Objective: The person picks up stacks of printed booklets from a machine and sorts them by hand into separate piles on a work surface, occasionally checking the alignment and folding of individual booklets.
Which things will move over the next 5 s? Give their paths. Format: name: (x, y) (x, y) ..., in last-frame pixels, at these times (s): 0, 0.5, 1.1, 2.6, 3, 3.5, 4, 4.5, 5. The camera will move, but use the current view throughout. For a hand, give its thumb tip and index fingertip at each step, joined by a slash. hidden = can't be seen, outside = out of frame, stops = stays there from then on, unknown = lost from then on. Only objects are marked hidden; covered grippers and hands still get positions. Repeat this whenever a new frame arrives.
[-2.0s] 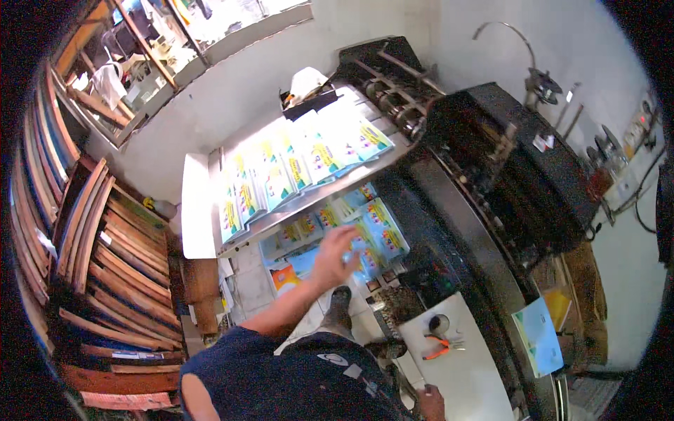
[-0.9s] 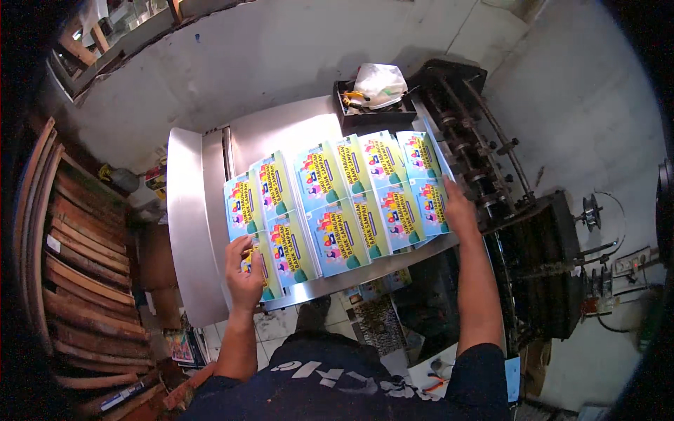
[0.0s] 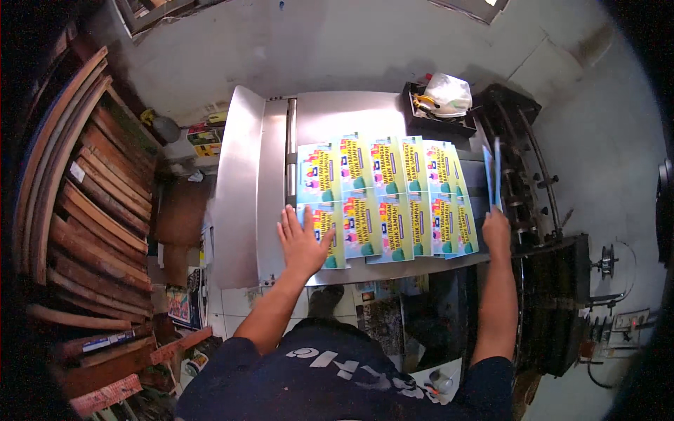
blue and yellow printed booklet: (492, 184) (498, 218) (422, 282) (445, 420) (409, 409) (398, 409) (382, 413) (368, 417) (373, 416)
blue and yellow printed booklet: (318, 202) (319, 203) (350, 250) (405, 407) (389, 395) (376, 396) (365, 405) (355, 407) (359, 405)
left hand: (331, 231)/(302, 206) (315, 213)/(297, 200) (346, 278)/(337, 247) (385, 394)/(398, 384) (355, 374)/(362, 370) (346, 367)/(354, 366) (334, 370)/(345, 372) (335, 380)/(341, 381) (338, 373)/(346, 375)
right hand: (489, 216)/(495, 209) (508, 246)/(504, 241) (424, 312)/(427, 298) (431, 404)/(451, 400) (398, 401)/(406, 395) (384, 408)/(390, 406) (389, 403)/(399, 398) (367, 398)/(374, 393) (373, 400)/(380, 397)

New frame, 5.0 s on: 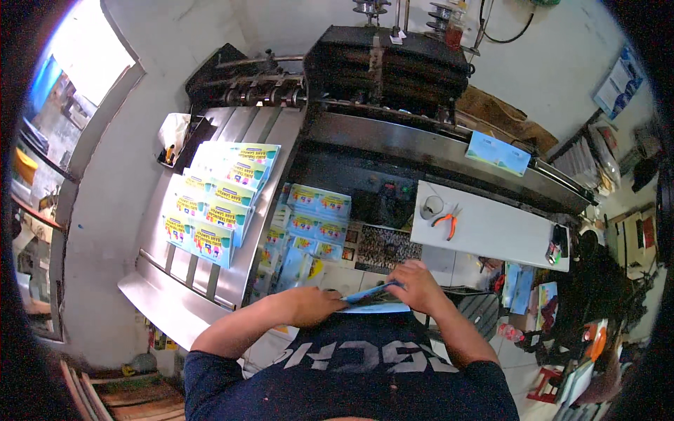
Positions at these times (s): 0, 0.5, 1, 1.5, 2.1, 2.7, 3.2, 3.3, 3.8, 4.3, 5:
blue and yellow printed booklet: (371, 300) (375, 297) (372, 296) (365, 298) (368, 296) (371, 296) (378, 293) (377, 290) (418, 259) (497, 245) (497, 227)
blue and yellow printed booklet: (374, 307) (377, 304) (374, 303) (369, 304) (371, 303) (374, 302) (379, 299) (379, 299) (408, 267) (497, 247) (498, 230)
left hand: (327, 313)/(340, 306) (330, 309)/(342, 303) (330, 309)/(341, 304) (328, 308)/(339, 304) (322, 307)/(340, 300) (324, 306)/(342, 300) (329, 305)/(345, 300) (329, 304)/(344, 298) (399, 268)/(406, 231) (446, 253)/(446, 227) (214, 260)/(203, 272)
right hand: (388, 290)/(390, 281) (391, 290)/(394, 280) (390, 289)/(393, 278) (387, 294)/(386, 285) (386, 291)/(393, 282) (387, 288)/(392, 284) (398, 289)/(400, 285) (410, 281)/(410, 275) (423, 277)/(425, 265) (510, 250)/(514, 245) (447, 224)/(454, 216)

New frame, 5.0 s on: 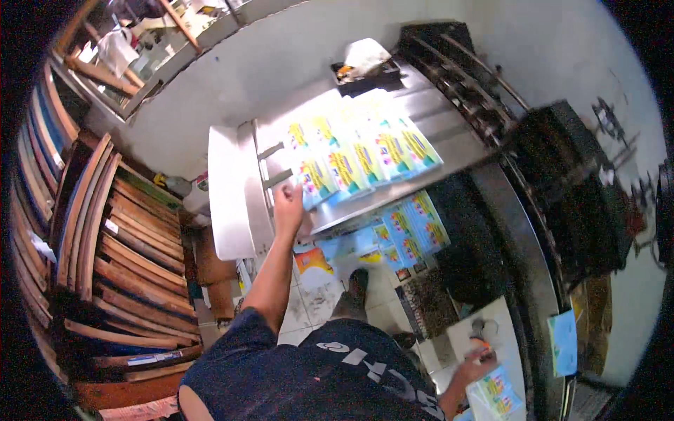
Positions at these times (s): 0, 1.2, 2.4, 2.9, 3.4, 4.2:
stack of colorful printed booklets: (307, 163) (315, 158) (280, 184) (280, 187) stops
left hand: (307, 188)/(290, 185) (315, 161)/(305, 161) (277, 183)/(283, 182) (280, 187)/(286, 189) (280, 193)/(285, 195) (286, 192)/(285, 190)
right hand: (478, 352)/(489, 352) (332, 161)/(337, 164) (307, 183)/(326, 172) (342, 164)/(349, 150) (329, 128)/(336, 128) (312, 176)/(315, 177)

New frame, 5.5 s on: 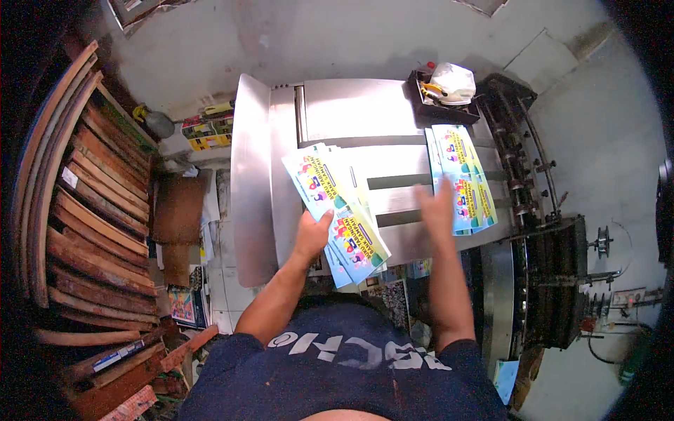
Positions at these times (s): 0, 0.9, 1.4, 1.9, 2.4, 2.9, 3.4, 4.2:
colorful booklet with white pages: (479, 181) (479, 181) (479, 181) (448, 185) (494, 299) outside outside outside
left hand: (333, 212)/(333, 208) (344, 212)/(336, 210) (352, 202)/(334, 200) (342, 206)/(313, 176) (462, 258)/(457, 252) (432, 396)/(441, 389) outside outside
right hand: (417, 196)/(441, 183) (434, 194)/(460, 185) (365, 229)/(367, 215) (435, 196)/(447, 189) (454, 283)/(477, 263) (444, 411)/(453, 407) outside outside

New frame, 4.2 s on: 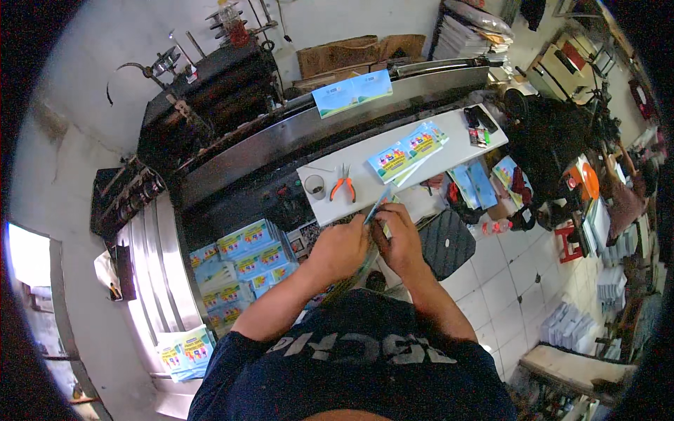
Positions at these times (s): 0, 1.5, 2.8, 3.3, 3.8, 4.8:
colorful booklet with white pages: (369, 226) (374, 229) (398, 194) (363, 177) (371, 132) (365, 157)
left hand: (366, 232)/(362, 218) (371, 236)/(362, 230) (378, 166)/(387, 168) (346, 153)/(370, 152) (355, 144)/(357, 148) (381, 176)/(369, 175)
right hand: (378, 226)/(380, 211) (386, 228)/(390, 216) (424, 228)/(426, 214) (391, 186)/(389, 176) (401, 136)/(398, 133) (413, 143)/(394, 139)

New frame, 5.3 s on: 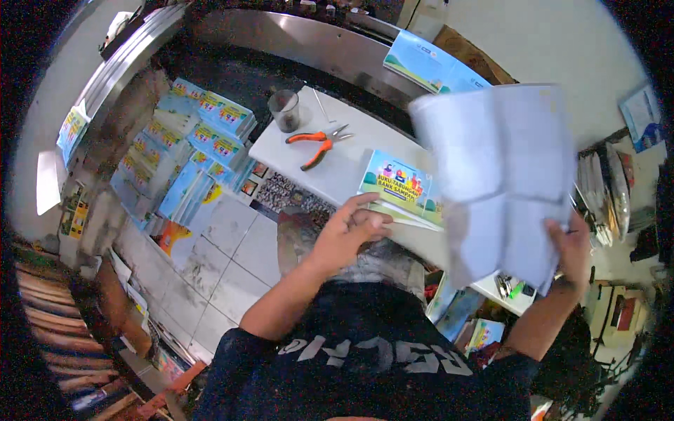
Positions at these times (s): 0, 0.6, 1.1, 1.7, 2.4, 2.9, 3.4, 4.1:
colorful booklet with white pages: (501, 189) (596, 205) (556, 225) (551, 225) (556, 210) (549, 202) outside (439, 73)
left hand: (376, 217)/(380, 204) (309, 212)/(312, 205) (366, 225)/(365, 210) (302, 225)/(290, 218) (291, 227)/(274, 215) (293, 225)/(276, 216) (293, 223)/(278, 214) (242, 170)/(231, 165)
right hand: (548, 224)/(551, 216) (611, 248)/(618, 238) (584, 244)/(587, 237) (579, 237)/(583, 226) (588, 217)/(595, 206) (583, 202)/(591, 194) (561, 58)/(561, 45) (406, 124)/(408, 112)

